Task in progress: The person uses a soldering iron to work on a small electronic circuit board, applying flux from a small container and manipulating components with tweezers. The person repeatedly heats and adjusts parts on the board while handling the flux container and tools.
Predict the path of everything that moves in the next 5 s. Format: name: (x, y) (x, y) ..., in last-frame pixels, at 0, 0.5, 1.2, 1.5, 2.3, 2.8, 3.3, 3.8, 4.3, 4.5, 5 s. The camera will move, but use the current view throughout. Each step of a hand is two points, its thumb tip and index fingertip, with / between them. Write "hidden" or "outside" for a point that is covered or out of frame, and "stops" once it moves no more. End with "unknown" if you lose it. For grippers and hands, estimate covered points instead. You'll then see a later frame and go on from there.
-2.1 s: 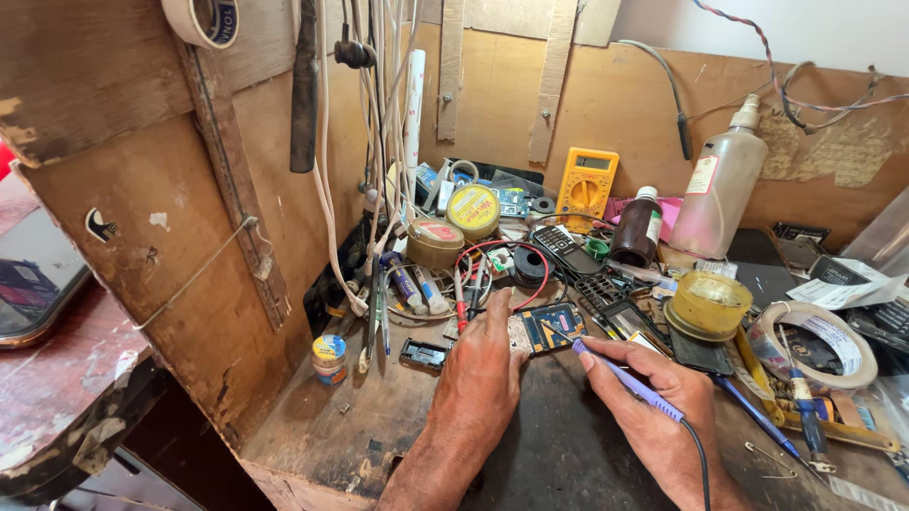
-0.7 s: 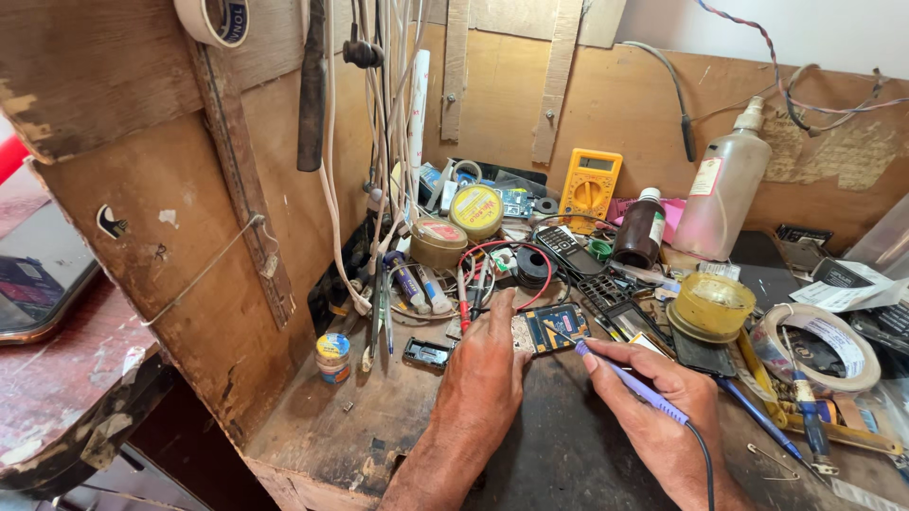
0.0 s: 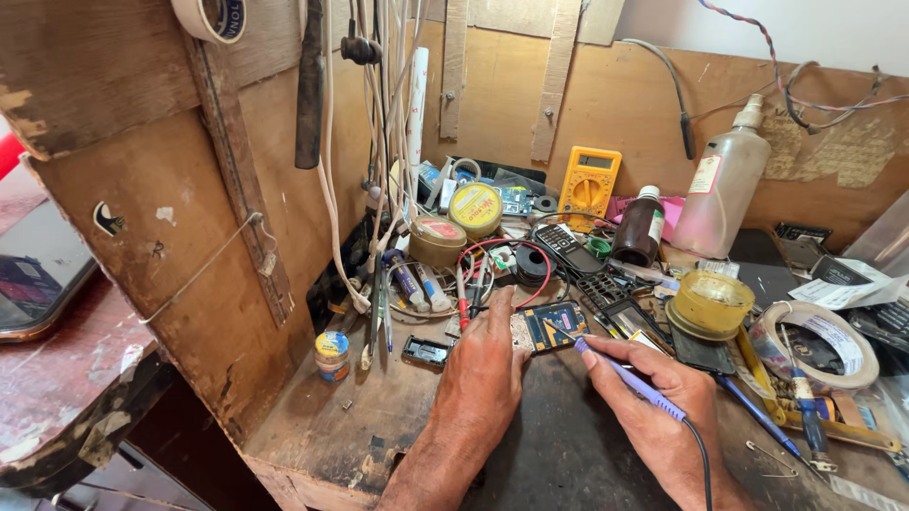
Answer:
purple soldering iron: (626, 376) (631, 378) (630, 380) (635, 381) (638, 388) (640, 389) (731, 381) (784, 390) stops
blue phone circuit board: (540, 328) (540, 328) (540, 329) (540, 330) (541, 331) (539, 332) (540, 333) (566, 345) (574, 348) stops
small white-backed LCD screen: (642, 341) (642, 341) (642, 341) (642, 341) (642, 341) (642, 341) (642, 341) (642, 341) (664, 362) (665, 354) (635, 369)
left hand: (524, 351)/(505, 287) (524, 352)/(505, 286) (524, 353)/(505, 288) (524, 352)/(505, 287) (525, 353)/(505, 289) (524, 351)/(504, 288) (526, 358)/(511, 289) (549, 356)/(536, 301) (670, 380)/(629, 338) (664, 369)/(642, 342) (638, 373)/(627, 367)
right hand: (592, 364)/(592, 340) (594, 364)/(592, 340) (593, 367)/(592, 346) (595, 367)/(595, 347) (599, 373)/(595, 353) (599, 373)/(597, 357) (698, 338)/(698, 327) (764, 341)/(779, 335) stops

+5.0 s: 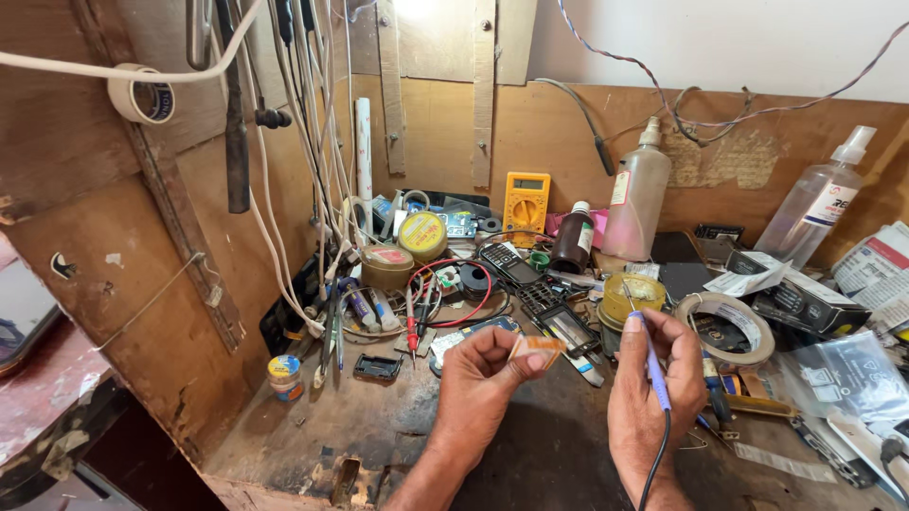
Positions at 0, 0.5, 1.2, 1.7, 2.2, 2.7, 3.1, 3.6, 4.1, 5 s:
purple soldering iron: (652, 361) (650, 360) (644, 357) (645, 356) (643, 359) (604, 352) (604, 357) (606, 357) (642, 357) (640, 358)
small white-backed LCD screen: (535, 352) (522, 333) (540, 368) (550, 364) (522, 367) (519, 352) (527, 366) (529, 370) (550, 357) (527, 370)
left hand: (541, 356)/(533, 353) (519, 306)/(538, 329) (554, 384)/(541, 342) (559, 382)/(556, 338) (536, 388)/(536, 357) (519, 336)/(529, 326) (520, 337)/(538, 345) (523, 343)/(543, 352) (562, 363)/(564, 346) (536, 391)/(542, 370)
right hand: (633, 322)/(644, 316) (632, 322)/(644, 318) (627, 319)/(639, 317) (628, 320)/(639, 318) (625, 322)/(637, 318) (565, 333)/(564, 316) (556, 346)/(560, 327) (561, 342)/(565, 328) (603, 327)/(610, 320) (616, 322)/(609, 315)

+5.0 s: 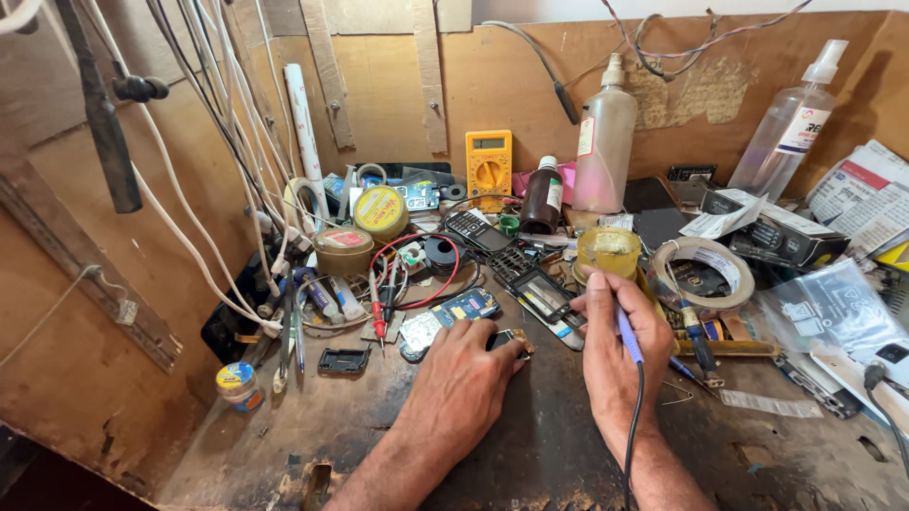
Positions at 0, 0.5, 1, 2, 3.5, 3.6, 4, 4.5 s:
purple soldering iron: (622, 318) (645, 332) (650, 367) (646, 368) (638, 364) (640, 363) (640, 361) (631, 358)
right hand: (594, 283)/(586, 276) (602, 318)/(592, 304) (604, 362)/(598, 352) (597, 366)/(594, 353) (591, 360)/(587, 348) (593, 359)/(588, 346) (593, 356)/(588, 342) (586, 355)/(583, 341)

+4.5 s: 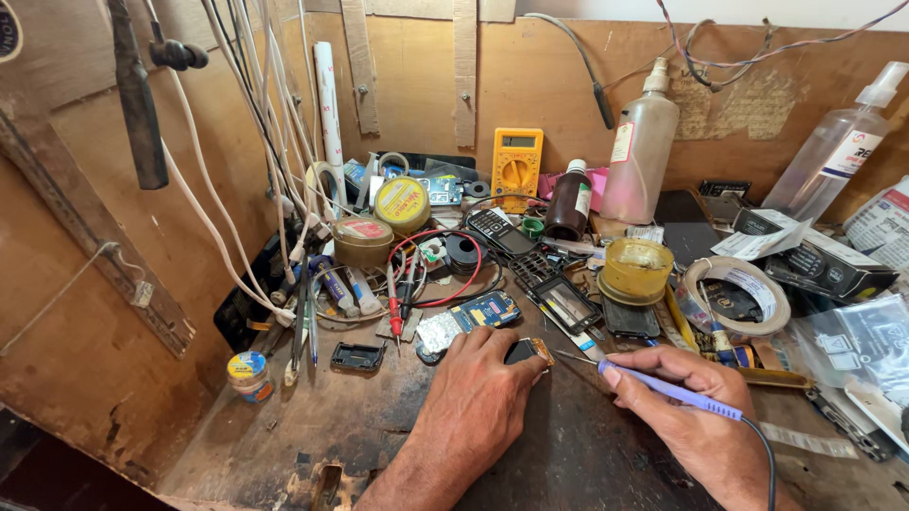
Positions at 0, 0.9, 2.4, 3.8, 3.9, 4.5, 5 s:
purple soldering iron: (662, 386) (653, 382) (648, 382) (645, 385) (646, 385) (671, 389) (618, 366)
small white-backed LCD screen: (524, 352) (524, 352) (524, 353) (525, 355) (524, 354) (522, 354) (409, 350)
left hand: (530, 380)/(541, 363) (528, 380)/(541, 363) (529, 382)/(543, 361) (529, 383)/(541, 363) (529, 382)/(543, 364) (534, 372)/(515, 307) (413, 344)/(429, 339)
right hand: (614, 379)/(610, 363) (608, 374)/(601, 355) (603, 376)/(598, 356) (602, 379)/(597, 355) (605, 377)/(599, 355) (625, 373)/(623, 350) (577, 343)/(568, 301)

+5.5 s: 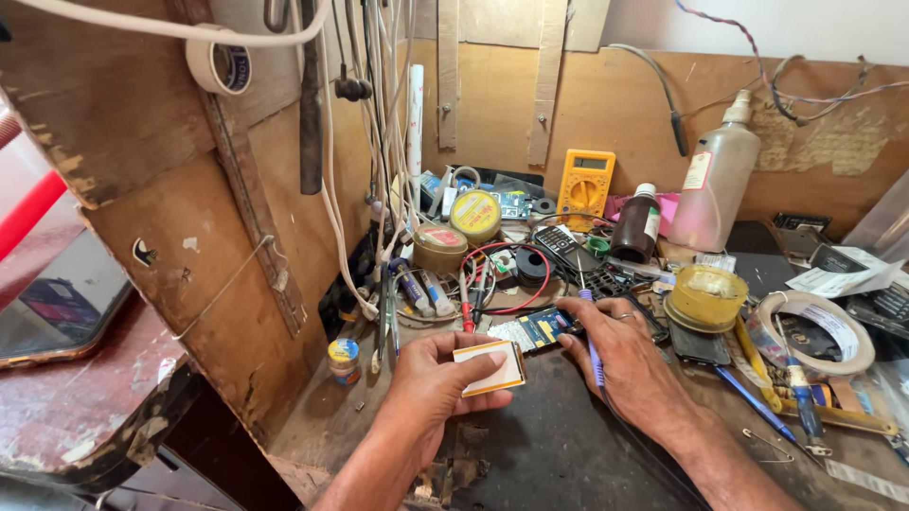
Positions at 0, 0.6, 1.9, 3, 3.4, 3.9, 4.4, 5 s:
purple soldering iron: (592, 341) (611, 339) (621, 340) stops
blue phone circuit board: (534, 332) (544, 338) (561, 332) (566, 334) stops
small white-backed LCD screen: (489, 368) (493, 347) (519, 306) (524, 302) stops
left hand: (497, 353)/(497, 348) (511, 351)/(496, 335) (525, 319)/(523, 303) (538, 319)/(524, 305) (541, 321)/(520, 308) (543, 324)/(512, 308) (544, 324)/(517, 314) (546, 327)/(520, 311)
right hand: (563, 342)/(562, 304) (562, 362)/(584, 309) (570, 365)/(598, 312) stops

